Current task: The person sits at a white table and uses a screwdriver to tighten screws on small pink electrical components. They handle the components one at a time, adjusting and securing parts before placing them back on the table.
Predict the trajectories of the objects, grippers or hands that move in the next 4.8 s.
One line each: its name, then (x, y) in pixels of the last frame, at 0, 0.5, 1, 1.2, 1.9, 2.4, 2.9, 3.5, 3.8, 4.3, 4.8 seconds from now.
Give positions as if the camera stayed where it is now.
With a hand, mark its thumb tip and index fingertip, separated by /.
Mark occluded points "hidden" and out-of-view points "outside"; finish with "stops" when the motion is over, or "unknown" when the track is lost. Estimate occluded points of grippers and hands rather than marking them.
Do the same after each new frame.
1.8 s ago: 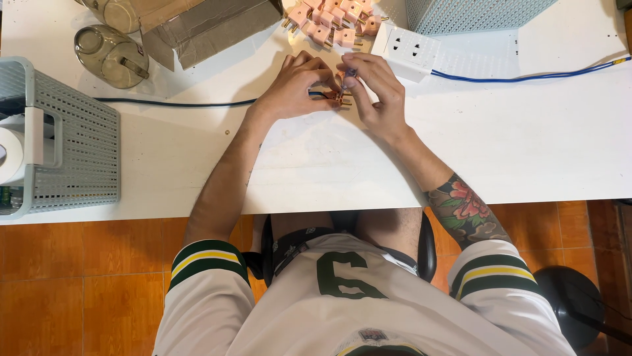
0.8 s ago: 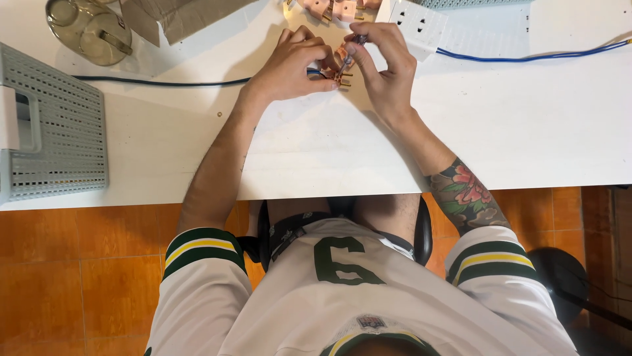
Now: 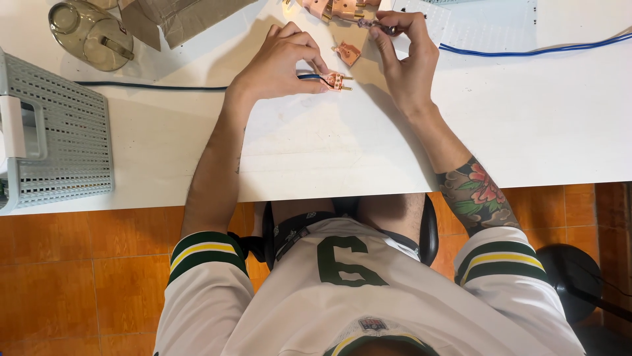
clear-handled screwdriver: (367, 24) (361, 39) (357, 38) (347, 29) stops
pink plug body with prongs: (336, 81) (328, 53) (326, 50) (324, 42) (318, 27) (321, 33) (330, 58) (324, 60) (324, 59) (326, 61) (333, 58)
pink plug cover: (347, 53) (347, 53) (347, 53) (348, 57) (350, 58) (374, 30) (373, 26) (331, 61) (329, 60) (324, 64) (327, 56)
left hand: (326, 89)/(325, 78) (318, 65)/(315, 41) (314, 50)/(310, 36) (312, 44)/(309, 30) (307, 26)/(308, 16) (309, 32)/(315, 20) (317, 55)/(324, 36) (316, 54)/(325, 35) (311, 49)/(326, 31) (318, 43)/(329, 36) (329, 59)/(332, 37)
right hand: (376, 28)/(385, 26) (374, 50)/(374, 42) (367, 50)/(368, 43) (341, 70)/(352, 45) (342, 64)/(352, 60) (362, 41)/(369, 11) (372, 30)/(371, 4) (337, 70)/(330, 48) (337, 71)/(332, 41) (334, 74)/(325, 46) (336, 61)/(338, 52)

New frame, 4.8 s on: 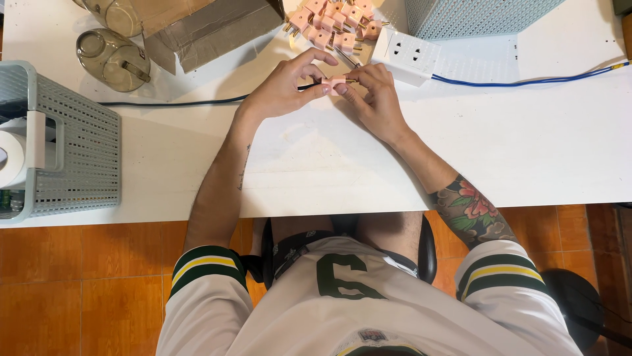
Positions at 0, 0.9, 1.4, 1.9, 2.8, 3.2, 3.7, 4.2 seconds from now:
pink plug body with prongs: (336, 85) (313, 48) (287, 32) (296, 36) (320, 58) (320, 59) (318, 53) (320, 49)
pink plug cover: (337, 83) (314, 48) (288, 33) (297, 38) (321, 58) (321, 58) (318, 54) (321, 50)
left hand: (332, 86)/(335, 67) (310, 49)/(314, 36) (285, 30)/(285, 37) (292, 37)/(297, 23) (316, 62)/(323, 41) (319, 62)/(325, 46) (313, 56)/(322, 37) (318, 57)/(320, 37)
right hand: (338, 88)/(340, 80) (332, 83)/(331, 81) (309, 67)/(310, 66) (309, 70)/(318, 69) (325, 57)/(329, 57) (322, 57)/(334, 44) (328, 55)/(331, 36) (335, 50)/(334, 32)

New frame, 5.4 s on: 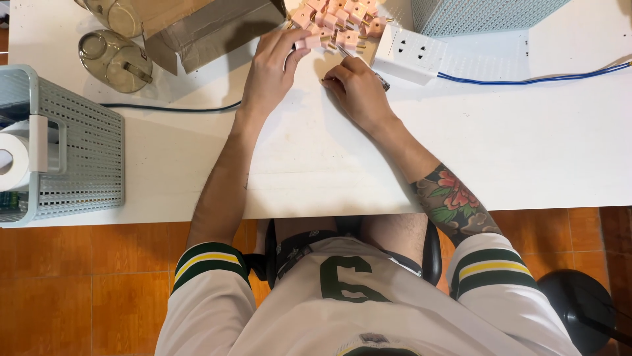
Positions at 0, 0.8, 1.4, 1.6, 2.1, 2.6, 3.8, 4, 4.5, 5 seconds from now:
clear-handled screwdriver: (382, 83) (382, 83) (382, 83) (382, 83) (382, 83) (352, 64) (331, 57) (332, 57) (326, 52) (333, 55)
pink plug body with prongs: (309, 43) (316, 53) (321, 58) (322, 57) (323, 56) (298, 28) (300, 27) (301, 27) (298, 25) (304, 32)
pink plug cover: (310, 43) (317, 53) (322, 58) (323, 57) (324, 56) (299, 28) (301, 27) (302, 27) (299, 25) (305, 32)
dark power cable: (193, 109) (186, 94) (186, 94) (186, 95) (186, 95) (185, 102) (182, 98) stops
small screw: (323, 80) (329, 61) hidden hidden hidden hidden hidden hidden hidden hidden
left hand: (306, 48)/(308, 36) (312, 58)/(314, 49) (318, 64)/(318, 55) (318, 65)/(320, 55) (322, 61)/(327, 53) (291, 35)/(294, 23) (296, 34)/(297, 24) (297, 36)/(298, 24) (298, 38)/(296, 28) (304, 43)/(299, 39)
right hand: (327, 81)/(329, 79) (329, 64)/(331, 61) (330, 64)/(334, 63) (327, 63)/(333, 62) (327, 60)/(343, 46) (367, 80)/(374, 79) (333, 60)/(343, 58) (332, 59)/(341, 58) (334, 61)/(338, 58) (335, 61)/(345, 62)

